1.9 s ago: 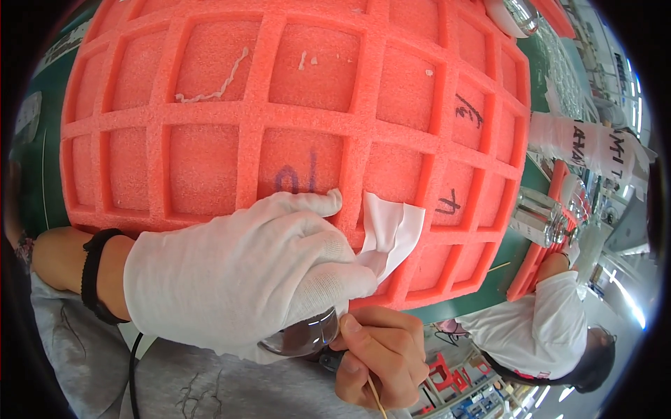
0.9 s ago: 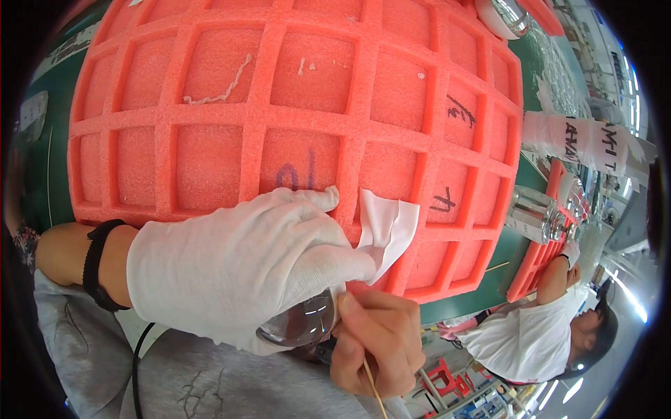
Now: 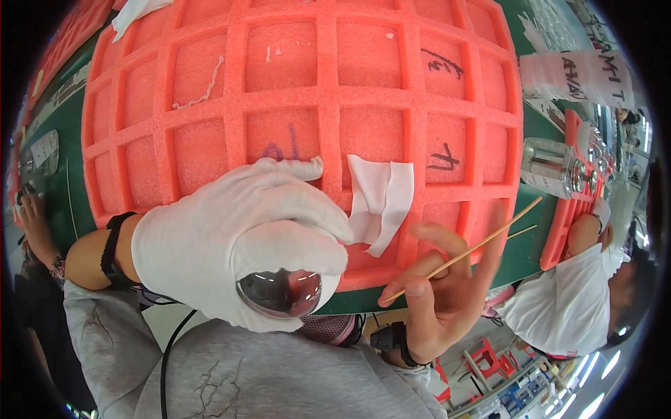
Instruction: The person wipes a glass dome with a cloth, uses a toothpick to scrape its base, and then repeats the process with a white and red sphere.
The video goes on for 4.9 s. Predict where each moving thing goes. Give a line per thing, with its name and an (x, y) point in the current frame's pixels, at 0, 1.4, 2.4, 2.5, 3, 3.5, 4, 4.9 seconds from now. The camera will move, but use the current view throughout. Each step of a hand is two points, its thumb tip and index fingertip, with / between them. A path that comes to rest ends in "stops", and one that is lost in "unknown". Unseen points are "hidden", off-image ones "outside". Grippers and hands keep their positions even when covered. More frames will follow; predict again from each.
white sphere with clear glass dome: (289, 272) (302, 284) (307, 282) (309, 282) (311, 281) (308, 284) stops
thin wooden stick: (467, 252) (430, 250) (430, 257) (433, 260) (437, 277) (442, 283) (435, 279) (434, 267)
left hand: (286, 316)/(333, 269) (314, 303)/(324, 273) (322, 297)/(320, 276) (322, 300)/(321, 279) (322, 298)/(337, 270) (317, 302)/(343, 270) (316, 296)/(333, 269) (313, 307)/(327, 267)
right hand: (440, 273)/(465, 208) (413, 259)/(369, 268) (435, 270)/(379, 275) (433, 274)/(379, 277) (400, 295)/(370, 283) (411, 291)/(366, 286) (423, 284)/(365, 284) (410, 276)/(354, 286)

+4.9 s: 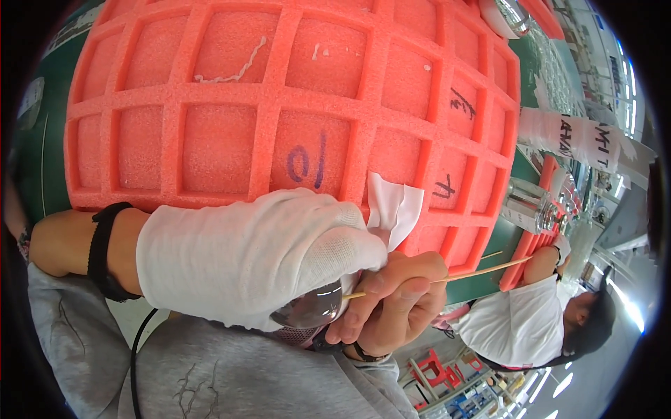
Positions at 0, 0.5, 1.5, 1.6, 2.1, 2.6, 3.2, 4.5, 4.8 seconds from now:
white sphere with clear glass dome: (312, 284) (311, 281) (312, 272) (308, 279) (315, 286) (322, 287) stops
thin wooden stick: (442, 280) (440, 278) (424, 337) (415, 335) (362, 364) (353, 360) (348, 361) (358, 359) (354, 361)
left hand: (318, 309)/(341, 272) (313, 311)/(333, 276) (300, 309)/(344, 281) (301, 315)/(340, 281) (299, 313)/(338, 280) (304, 308)/(340, 273) (308, 301)/(342, 278) (311, 309)/(357, 266) (307, 308)/(354, 265)
right hand: (423, 286)/(370, 292) (414, 273)/(374, 285) (414, 347)/(417, 295) (400, 350)/(403, 301) (347, 341)/(350, 342) (345, 342)/(349, 331) (340, 328)/(345, 316) (338, 330)/(355, 318) (337, 321)/(350, 313)

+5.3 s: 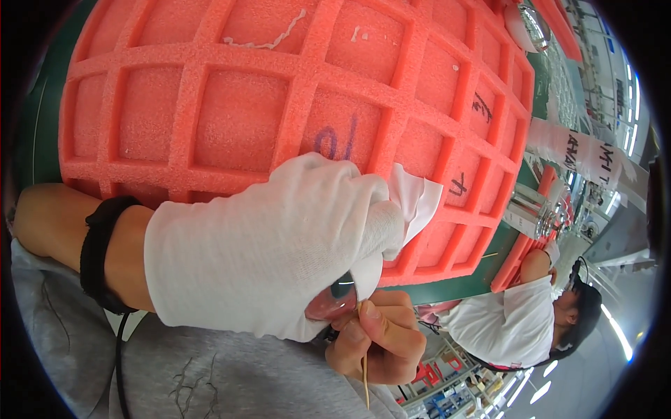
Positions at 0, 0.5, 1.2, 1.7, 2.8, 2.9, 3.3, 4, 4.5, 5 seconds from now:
white sphere with clear glass dome: (340, 280) (344, 273) (335, 267) hidden hidden hidden hidden hidden (348, 255) (351, 262)
thin wooden stick: (364, 356) (374, 354) (391, 343) hidden hidden hidden hidden hidden hidden hidden
left hand: (315, 301)/(372, 257) (322, 302)/(374, 260) (331, 292)/(355, 268) unknown
right hand: (350, 311)/(364, 304) (356, 314)/(368, 306) (381, 297)/(389, 289) (387, 238)/(391, 231) (391, 225)/(405, 210) (390, 228)/(403, 214) (393, 229)/(403, 217) (403, 240)/(420, 221) (420, 282)/(433, 260) (384, 273)/(377, 266)

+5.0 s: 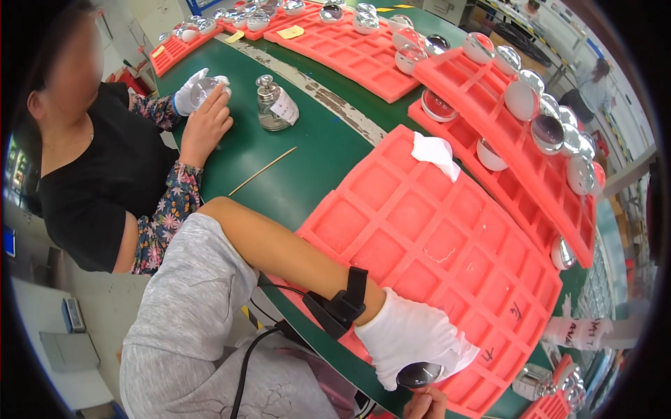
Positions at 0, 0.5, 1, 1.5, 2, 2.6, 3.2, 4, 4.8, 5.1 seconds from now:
white sphere with clear glass dome: (419, 369) (413, 367) stops
left hand: (392, 381)/(422, 362) (393, 383)/(424, 366) (384, 386)/(423, 376) (387, 386)/(433, 374) (392, 388)/(440, 374) (387, 386)/(434, 374) (390, 388)/(439, 375) (395, 388)/(414, 371) (401, 383)/(433, 370) (395, 386)/(435, 372)
right hand: (424, 393)/(422, 388) (414, 392)/(412, 392) (410, 389)/(403, 391) (411, 389)/(401, 396) (413, 392)/(402, 396) (417, 387)/(406, 394) (422, 386)/(407, 393) stops

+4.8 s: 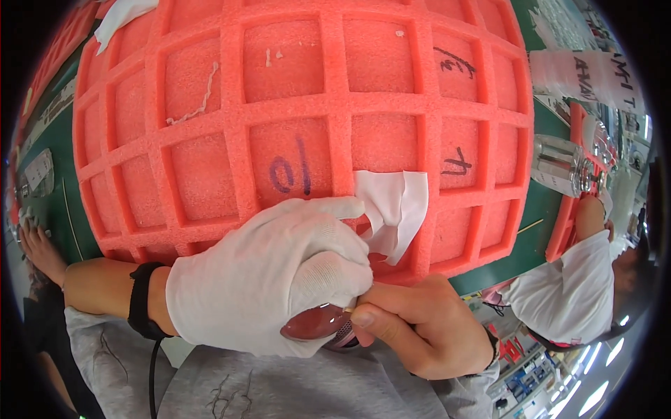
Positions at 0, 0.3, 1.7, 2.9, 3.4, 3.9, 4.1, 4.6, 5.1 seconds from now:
thin wooden stick: (349, 310) (349, 305) (355, 311) (340, 298) (345, 307) (353, 308) (339, 296) (339, 294) (345, 294)
left hand: (334, 312)/(350, 292) (330, 320)/(358, 294) (331, 321)/(363, 286) (333, 314)/(368, 283) (331, 316)/(366, 285) (332, 320)/(369, 282) (332, 316)/(366, 281) (328, 313)/(361, 279) (326, 313)/(356, 281)

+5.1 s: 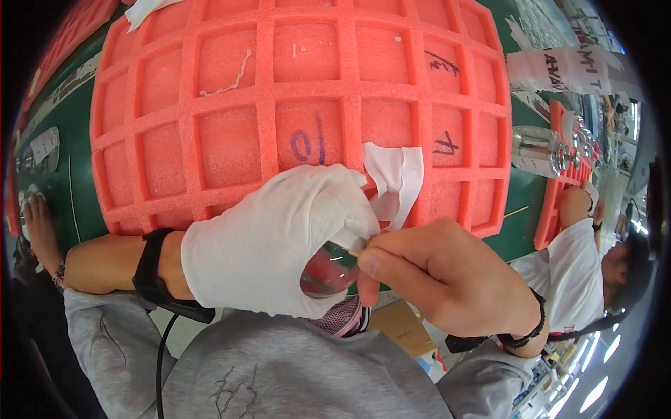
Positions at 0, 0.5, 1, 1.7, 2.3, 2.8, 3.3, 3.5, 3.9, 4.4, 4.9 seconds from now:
white sphere with clear glass dome: (334, 260) (337, 262) (332, 260) (326, 256) (321, 255) (325, 253) (319, 263) (314, 255) (319, 253) (324, 254) (324, 252)
thin wooden stick: (355, 253) (349, 248) (359, 258) (347, 252) (358, 264) (365, 272) (382, 265) (364, 278) (365, 271) (361, 277) (361, 270)
left hand: (333, 283)/(365, 240) (331, 285)/(364, 241) (335, 289)/(375, 235) (332, 281)/(367, 235) (324, 296)/(369, 219) (332, 303)/(374, 197) (311, 294)/(361, 241) (325, 297)/(369, 235) (304, 282)/(358, 233) (320, 280)/(370, 221) (326, 284)/(366, 232)
right hand: (366, 265)/(370, 295) (365, 261)/(373, 296) (362, 263)/(373, 298) (356, 257)/(376, 296) (388, 277)/(378, 250) (384, 263)/(373, 222) (387, 265)/(374, 266) (372, 275)/(359, 275) (367, 272)/(353, 279) (364, 275)/(352, 284) (369, 272)/(352, 291)

